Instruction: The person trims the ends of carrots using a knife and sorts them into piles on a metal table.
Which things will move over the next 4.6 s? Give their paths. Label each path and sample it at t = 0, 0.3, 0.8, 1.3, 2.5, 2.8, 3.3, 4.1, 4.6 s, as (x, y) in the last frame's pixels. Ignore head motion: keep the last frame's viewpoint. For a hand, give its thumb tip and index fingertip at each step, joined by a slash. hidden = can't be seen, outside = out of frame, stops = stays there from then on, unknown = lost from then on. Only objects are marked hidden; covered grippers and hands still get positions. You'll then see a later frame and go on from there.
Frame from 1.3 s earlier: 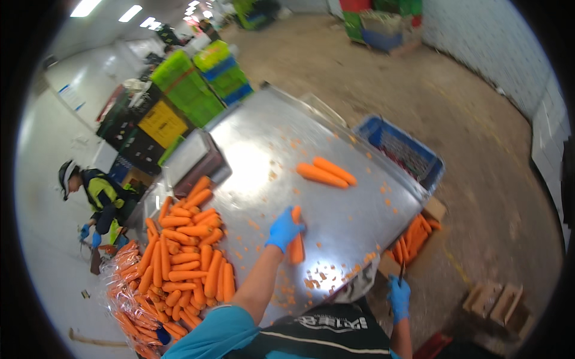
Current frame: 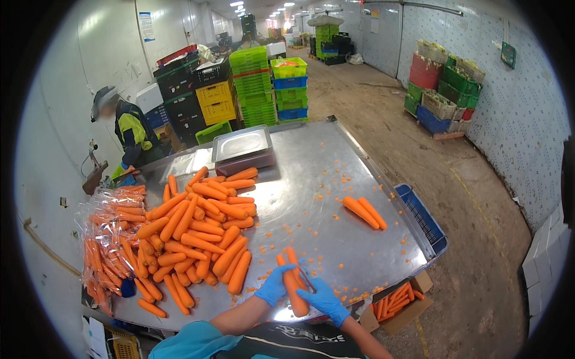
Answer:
pair of carrots: (293, 282) (287, 275) (280, 277) (278, 280) (281, 283) (177, 251) (149, 208) hidden hidden
pair of carrots: (365, 213) (365, 213) (365, 213) (365, 213) (365, 213) (365, 213) (365, 213) (356, 209) (312, 264)
small knife: (306, 279) (301, 282) (305, 277) (306, 280) (323, 277) (340, 285) hidden hidden (382, 248)
left hand: (293, 266)/(301, 262) (285, 261)/(293, 259) (287, 274)/(291, 261) (284, 284)/(291, 268) (278, 291)/(287, 275) (179, 245)/(175, 230) (155, 207)/(153, 202) (253, 239)/(256, 228) (325, 273)/(338, 258)
right hand: (296, 293)/(305, 272) (290, 298)/(298, 273) (312, 286)/(311, 263) (318, 281)/(311, 255) (329, 284)/(324, 262) (340, 295)/(331, 278) (332, 304)/(327, 292) (363, 227)/(372, 208) (369, 252)/(371, 248)

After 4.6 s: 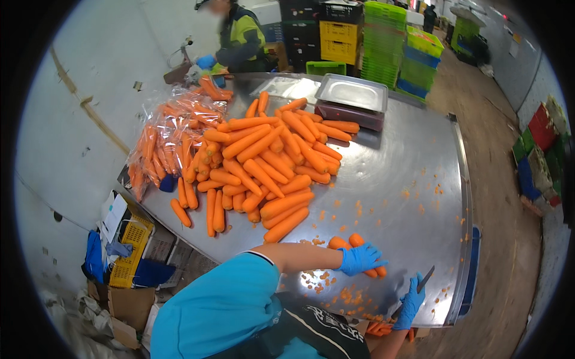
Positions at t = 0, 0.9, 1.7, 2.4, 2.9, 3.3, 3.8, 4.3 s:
pair of carrots: (357, 254) (332, 264) (325, 273) (329, 264) (258, 174) (222, 104) hidden hidden
small knife: (424, 281) hidden (346, 279) (343, 282) (372, 289) (351, 292) (325, 295) (335, 339)
left hand: (362, 268)/(383, 262) (335, 255)/(353, 241) (326, 276)/(339, 261) (326, 278)/(346, 264) (268, 191)/(279, 169) (227, 109)/(228, 98) (268, 108)/(272, 109) (301, 350)/(323, 342)
right hand: (412, 276)/(416, 272) (339, 281)/(354, 265) (359, 287)/(369, 260) (354, 288)/(360, 258) (368, 298)/(374, 277) (341, 312)/(348, 296) (316, 313)/(327, 303) outside/(347, 348)

